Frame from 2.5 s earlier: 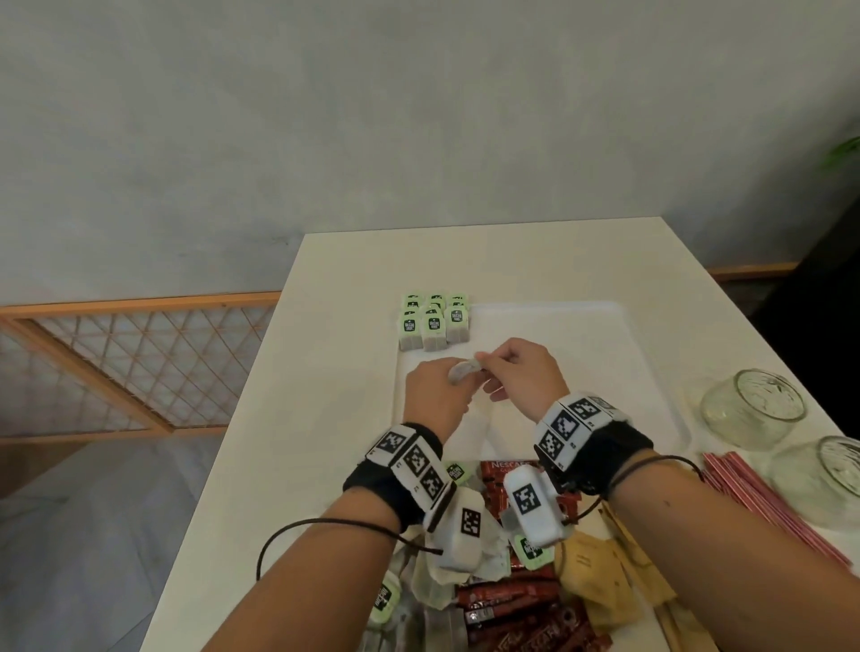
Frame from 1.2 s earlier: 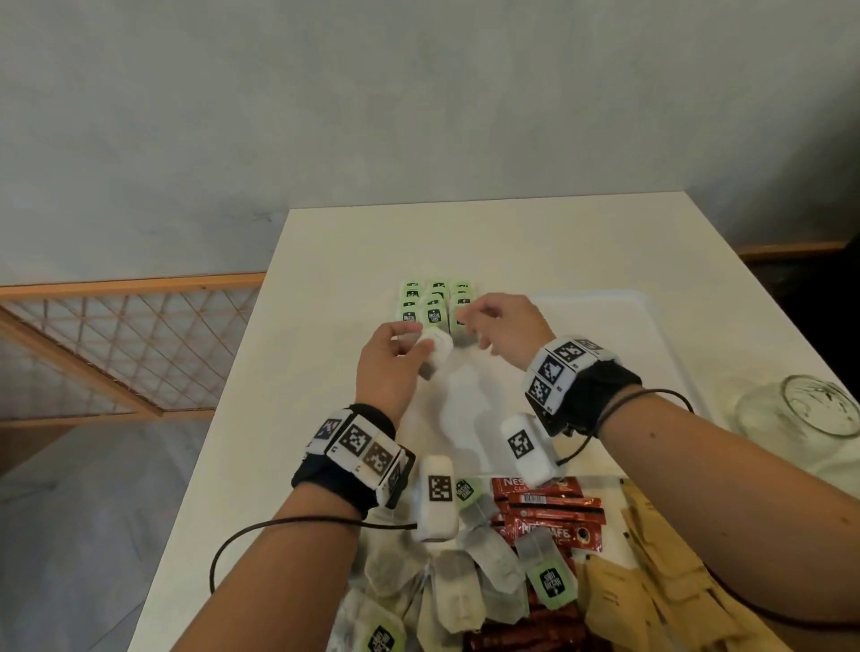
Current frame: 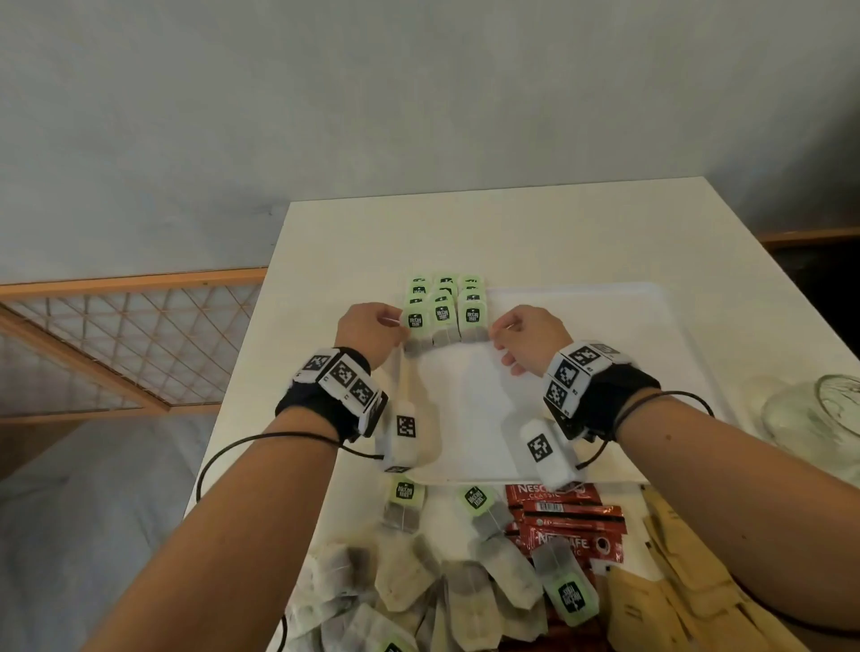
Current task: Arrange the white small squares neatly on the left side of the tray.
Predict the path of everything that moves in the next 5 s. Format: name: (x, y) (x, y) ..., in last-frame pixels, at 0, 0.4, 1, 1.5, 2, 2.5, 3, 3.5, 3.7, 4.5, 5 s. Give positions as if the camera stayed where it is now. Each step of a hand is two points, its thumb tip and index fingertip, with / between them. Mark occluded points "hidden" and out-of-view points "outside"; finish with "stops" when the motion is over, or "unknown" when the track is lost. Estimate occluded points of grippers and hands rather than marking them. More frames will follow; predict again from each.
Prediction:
white tea bag with green tag: hidden hidden (569, 586) (569, 586) (571, 577) (585, 566) (582, 541) (579, 525) (564, 499) (433, 370) (420, 342)
white tea bag with green tag: hidden hidden hidden hidden hidden (495, 525) (515, 500) (498, 482) (483, 464) (336, 347) (341, 353)
left hand: (405, 331)/(406, 322) (412, 329)/(392, 309) (486, 644)/(475, 560) (573, 595)/(538, 554) (516, 615)/(535, 540) (516, 542)/(516, 533) (553, 523)/(566, 512) (549, 499)/(548, 481) (531, 479)/(531, 465) (366, 337)/(368, 331) (376, 343)/(372, 335)
right hand: (498, 331)/(495, 333) (498, 345)/(498, 347) (564, 554)/(559, 542) (557, 591)/(541, 548) (573, 564)/(585, 580) (588, 559)/(606, 561) (588, 535)/(575, 520) (605, 562)/(583, 514) (600, 538)/(565, 493) (439, 360)/(442, 356) (418, 333)/(422, 323)

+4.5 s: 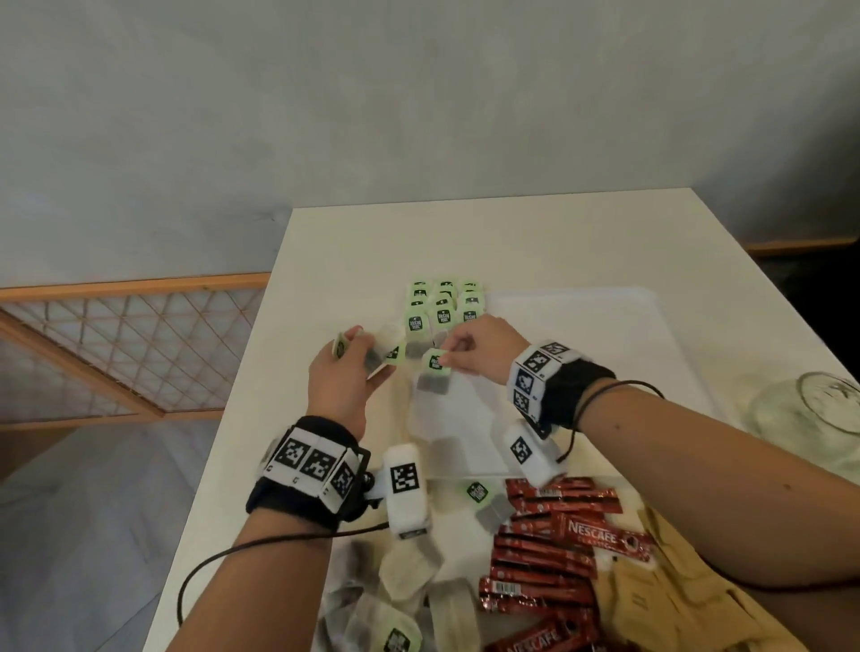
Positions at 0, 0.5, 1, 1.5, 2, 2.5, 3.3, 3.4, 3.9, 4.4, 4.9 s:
white tea bag with green tag: (434, 370) (421, 343) (418, 339) (418, 339) (418, 339) (418, 339) (418, 339) (418, 339) (418, 339) (418, 339) hidden
white tea bag with green tag: hidden (396, 342) (471, 373) (489, 382) (486, 358) (487, 361) (445, 331) stops
white tea bag with green tag: (390, 354) (398, 360) (433, 372) (425, 378) (430, 370) (422, 367) (443, 350) (460, 353) (496, 370) (474, 331) (477, 329)
white tea bag with green tag: (341, 345) (346, 351) (391, 366) (386, 368) (393, 357) (385, 354) (399, 349) (415, 351) (397, 352) (393, 345) (430, 341)
white tea bag with green tag: hidden hidden hidden hidden hidden hidden hidden hidden (421, 361) (420, 364) (454, 365)
left hand: (371, 337)/(372, 331) (380, 343)/(376, 335) (421, 355)/(412, 344) (411, 362)/(405, 353) (418, 354)/(411, 347) (406, 351)/(400, 344) (435, 353)/(426, 332) (452, 361)/(443, 335) (416, 360)/(422, 352) (418, 358)/(414, 348) (446, 351)/(446, 345)
right hand: (440, 360)/(444, 356) (420, 334)/(424, 324) (480, 352)/(470, 348) (489, 381)/(479, 375) (487, 356)/(494, 333) (483, 360)/(494, 361) (469, 333)/(461, 322) (471, 345)/(471, 340) (497, 358)/(488, 348) (471, 318)/(469, 312) (491, 350)/(463, 329)

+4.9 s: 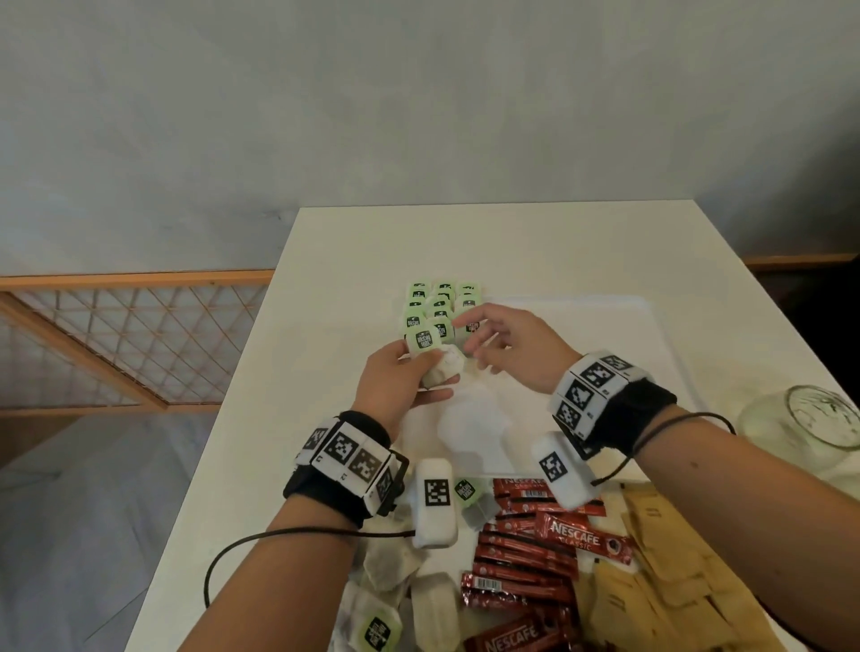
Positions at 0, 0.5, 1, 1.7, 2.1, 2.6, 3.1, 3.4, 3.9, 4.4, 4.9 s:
white tea bag with green tag: (423, 340) (410, 343) (407, 346) (414, 348) (418, 348) hidden hidden hidden (413, 342) stops
white tea bag with green tag: (446, 364) (465, 375) (452, 361) (452, 353) (442, 341) (442, 341) (441, 340) (440, 343) stops
white tea bag with green tag: hidden hidden hidden hidden hidden hidden hidden hidden hidden (512, 565) (560, 550)
left hand: (439, 351)/(440, 345) (412, 345)/(420, 348) (398, 343)/(405, 357) (443, 362)/(427, 351) (410, 351)/(416, 337) (455, 359)/(447, 332) (450, 360)/(446, 335) (448, 360)/(445, 336) (414, 540)/(373, 535) (511, 577)/(503, 551) (406, 562)/(350, 509)
right hand: (483, 352)/(457, 329) (484, 369)/(487, 369) (448, 342)/(448, 342) (457, 341)/(458, 341) (487, 329)/(481, 328) (488, 332)/(487, 327) (479, 335)/(482, 327) (486, 338)/(494, 325) (520, 487)/(516, 481) (512, 604)/(489, 532) (542, 577)/(537, 548)

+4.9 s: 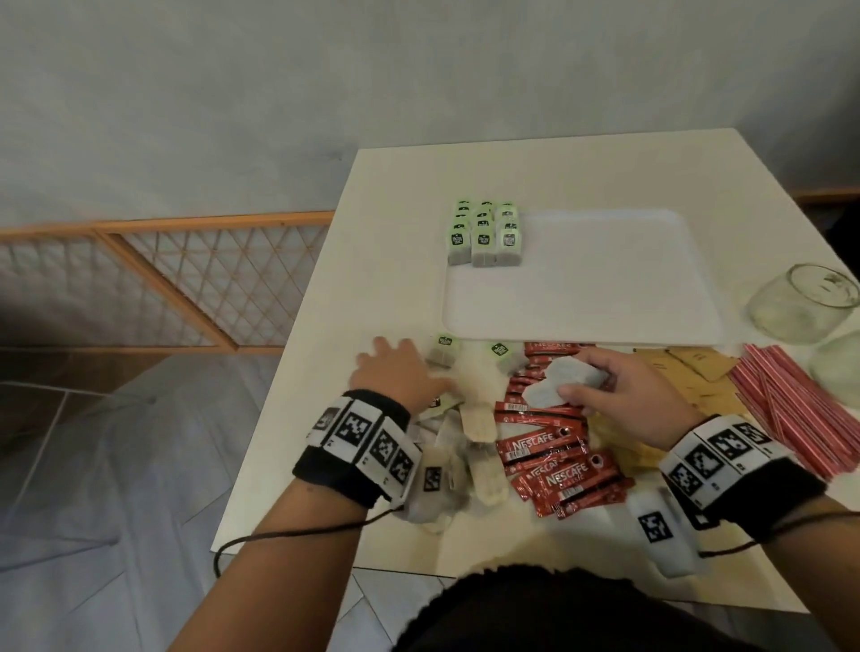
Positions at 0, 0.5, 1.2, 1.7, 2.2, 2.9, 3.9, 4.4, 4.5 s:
white tea bag with green tag: (575, 374) (591, 367) (606, 353) (627, 340) (599, 320) (567, 301) (469, 268) (459, 251) (460, 247)
left hand: (453, 382)/(410, 353) (449, 368)/(422, 344) (577, 393)/(585, 313) (578, 344)/(570, 360) (581, 305)/(572, 345) (580, 301)/(569, 330) (435, 261)/(438, 273) (430, 257)/(426, 279) (437, 256)/(433, 276)
right hand: (559, 393)/(557, 374) (571, 387)/(572, 365) (580, 362)/(577, 357) (603, 343)/(595, 338) (593, 304)/(585, 329) (589, 281)/(563, 328) (476, 253)/(476, 252) (462, 233)/(465, 230) (463, 225)/(466, 220)

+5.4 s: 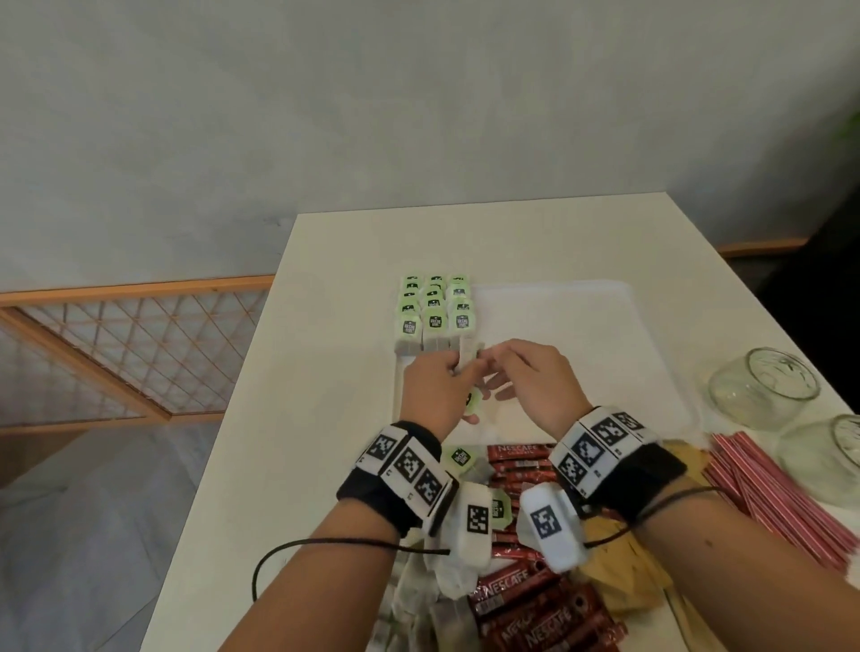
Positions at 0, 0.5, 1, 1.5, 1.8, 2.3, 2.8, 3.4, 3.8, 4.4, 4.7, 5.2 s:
white tea bag with green tag: (469, 356) (473, 375) (439, 341) stops
white tea bag with green tag: hidden (443, 349) (387, 321) (429, 338) (470, 341) (477, 352) (475, 350) (464, 335) stops
white tea bag with green tag: (470, 401) (445, 392) (395, 357) (417, 378) (417, 377) (417, 376) (417, 375) (433, 360) (443, 377) (410, 350) (410, 337) (410, 337)
left hand: (484, 359)/(479, 381) (454, 350)/(451, 368) (383, 327)/(401, 334) (426, 344)/(431, 363) (448, 332)/(449, 328) (462, 342)/(467, 365) (411, 350)/(402, 347) (411, 352)/(410, 323) (433, 360)/(436, 360) (400, 337)/(395, 336) (411, 361)/(385, 346) (413, 539)/(383, 512)
right hand: (499, 350)/(481, 361) (486, 358)/(482, 360) (450, 325)/(449, 325) (446, 314)/(443, 318) (485, 323)/(484, 333) (486, 330)/(483, 322) (489, 336)/(487, 339) (451, 334)/(460, 346) (443, 363)/(449, 359) (464, 344)/(466, 342) (479, 380)/(477, 372) (491, 530)/(504, 496)

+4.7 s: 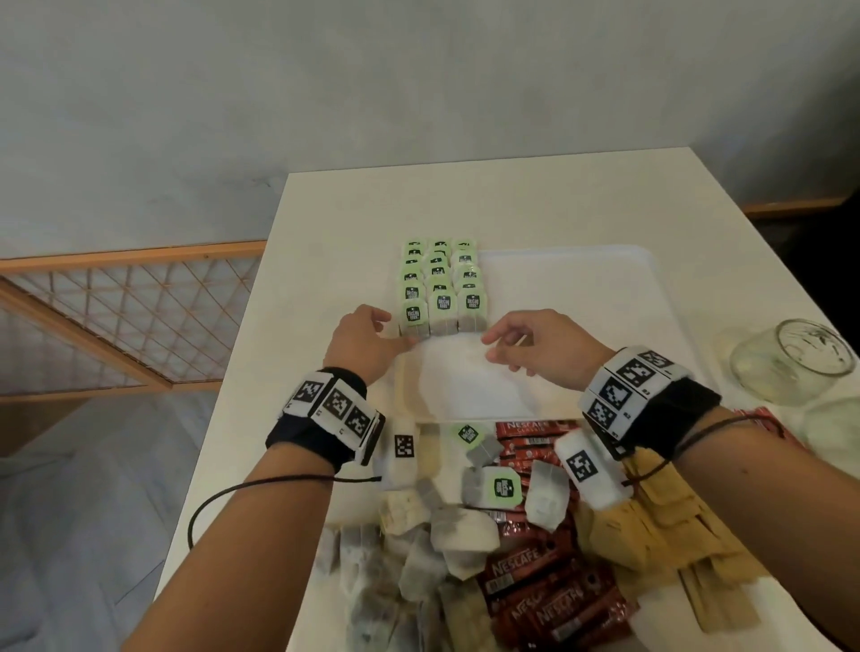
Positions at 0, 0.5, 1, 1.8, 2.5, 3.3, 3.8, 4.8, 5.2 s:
white tea bag with green tag: (493, 487) (493, 483) (513, 499) (556, 473) (499, 388) (471, 320) (469, 310) (469, 310) hidden
white tea bag with green tag: hidden hidden hidden hidden hidden (425, 350) (458, 348) (478, 363) (444, 334)
white tea bag: hidden hidden hidden (465, 458) (444, 387) (396, 342) (417, 339) (441, 356) (396, 349)
left hand: (415, 333)/(387, 316) (420, 517)/(389, 489) (493, 483)/(487, 485) (474, 496)/(460, 471) (487, 388)/(488, 388) (421, 344)/(423, 345) (452, 342)/(453, 336) (465, 358)/(469, 358) (408, 344)/(415, 331)
right hand: (488, 353)/(486, 345) (501, 509)/(513, 474) (518, 514)/(503, 463) (563, 481)/(583, 483) (503, 389)/(518, 381) (474, 312)/(479, 304) (457, 325)/(463, 322) (488, 344)/(489, 346) (452, 320)/(450, 315)

